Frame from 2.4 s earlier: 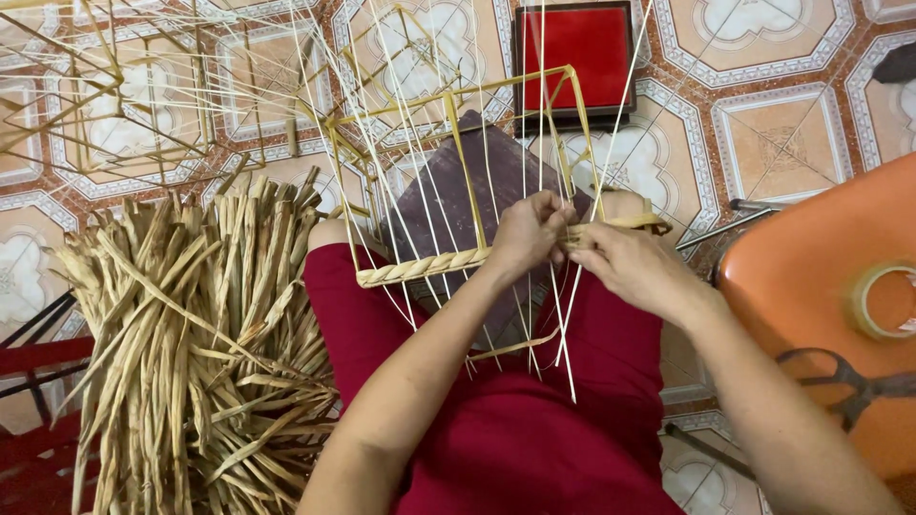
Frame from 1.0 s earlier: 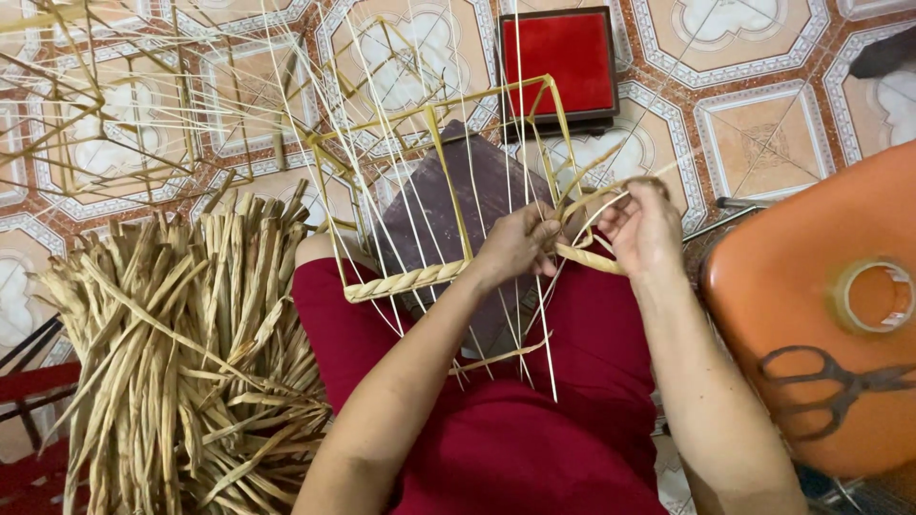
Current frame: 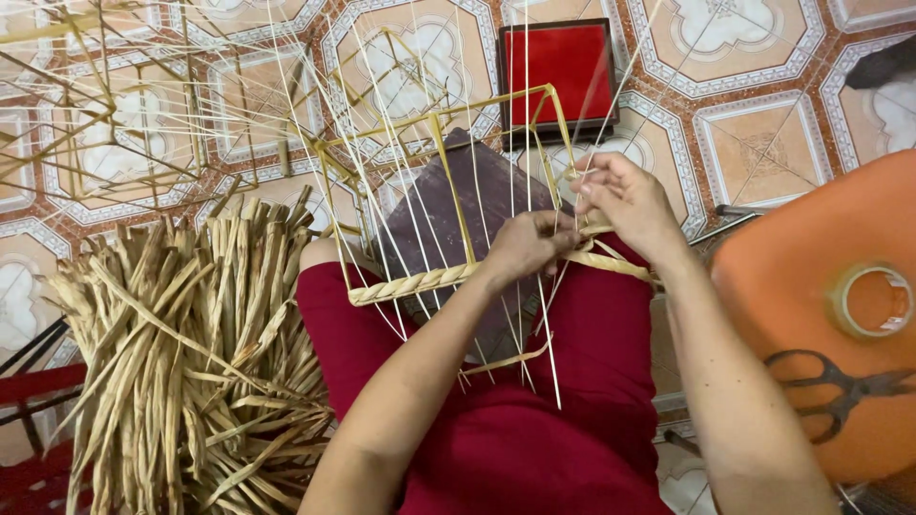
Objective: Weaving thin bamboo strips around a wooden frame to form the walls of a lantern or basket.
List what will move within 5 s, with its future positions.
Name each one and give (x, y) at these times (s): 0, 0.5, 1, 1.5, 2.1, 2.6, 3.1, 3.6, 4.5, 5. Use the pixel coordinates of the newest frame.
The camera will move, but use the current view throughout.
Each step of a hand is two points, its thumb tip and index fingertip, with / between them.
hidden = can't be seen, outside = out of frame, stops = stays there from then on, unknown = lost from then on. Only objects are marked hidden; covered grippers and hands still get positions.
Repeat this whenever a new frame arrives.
long flat dried weaving strip: (613, 265) (602, 260) (594, 265) (693, 181) (583, 175) (576, 179) (590, 186) (616, 222) (717, 188) (644, 258)
left hand: (575, 234)/(575, 235) (562, 215)/(566, 224) (572, 216)/(571, 219) (595, 223)/(582, 232) (577, 222)/(566, 229) (576, 223)/(570, 218) (568, 211)/(570, 225) (556, 207)/(558, 204) (597, 220)/(588, 215) (576, 209)/(576, 210)
right hand: (588, 184)/(578, 170) (596, 239)/(608, 241) (603, 265)/(609, 259) (626, 183)/(634, 184) (597, 207)/(587, 192) (586, 213)/(577, 200) (602, 208)/(596, 203) (664, 187)/(654, 191) (632, 179)/(613, 167) (604, 222)/(584, 214)

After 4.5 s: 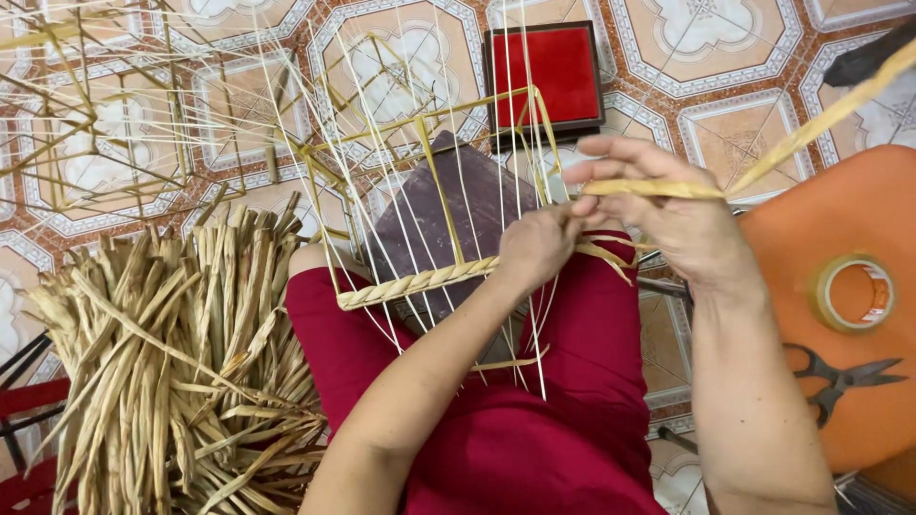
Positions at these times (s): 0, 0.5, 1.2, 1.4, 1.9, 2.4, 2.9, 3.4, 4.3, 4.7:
long flat dried weaving strip: (708, 190) (638, 259) (666, 326) (652, 290) (648, 282) (642, 273) (608, 232) (592, 197) (484, 255) (462, 269)
left hand: (591, 222)/(582, 216) (570, 210)/(570, 212) (579, 228)/(551, 207) (573, 213)/(550, 200) (558, 243)/(548, 213) (517, 275)/(543, 243) (552, 217)/(557, 223) (571, 249)/(576, 208) (438, 236)/(439, 224) (550, 225)/(541, 231)
right hand: (624, 181)/(606, 169) (598, 224)/(578, 216) (582, 230)/(575, 220) (583, 234)/(575, 212) (592, 237)/(573, 213) (576, 219)/(565, 212) (569, 213)/(564, 211) (573, 222)/(560, 211) (568, 220)/(564, 218) (572, 216)/(570, 215)

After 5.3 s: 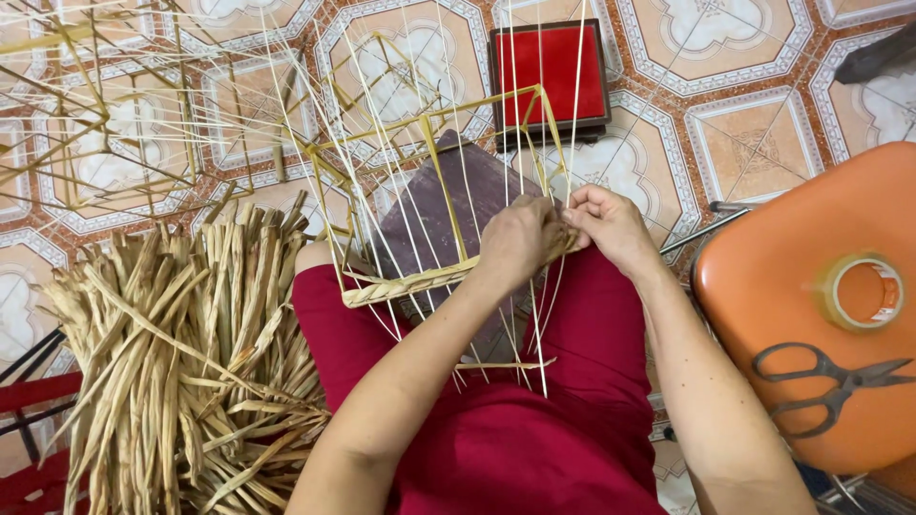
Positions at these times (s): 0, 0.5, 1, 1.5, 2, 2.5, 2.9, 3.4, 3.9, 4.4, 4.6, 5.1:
wire basket frame with white stakes: (445, 196) (447, 197) (446, 196) (450, 194) (450, 196) (453, 192) (466, 198) (471, 198) (473, 198) (464, 201) (438, 206) (435, 203)
long flat dried weaving strip: (458, 267) (458, 266) (425, 275) (433, 265) (442, 273) (518, 265) (502, 304) (508, 303) (509, 304) (499, 308) (471, 315) (476, 298)
dried tan reed strip: hidden hidden hidden hidden hidden hidden hidden hidden (174, 331) (208, 286) (345, 254) (464, 250)
left hand: (565, 227)/(546, 224) (563, 241)/(544, 232) (556, 240)/(528, 240) (555, 234)/(544, 238) (531, 213)/(543, 190) (508, 252)/(503, 247) (318, 269)/(313, 256) (160, 303)/(128, 317) (183, 277)/(177, 279) (214, 265)/(222, 266) (345, 272)/(352, 282) (436, 261)/(448, 262)
right hand: (568, 214)/(566, 214) (567, 214)/(566, 216) (552, 233)/(547, 226) (561, 223)/(560, 221) (554, 233)/(547, 232) (556, 223)/(554, 221) (565, 231)/(562, 222) (566, 231)/(563, 220) (568, 231)/(564, 219) (567, 226)/(565, 207) (515, 234)/(510, 211) (508, 258)/(505, 224)

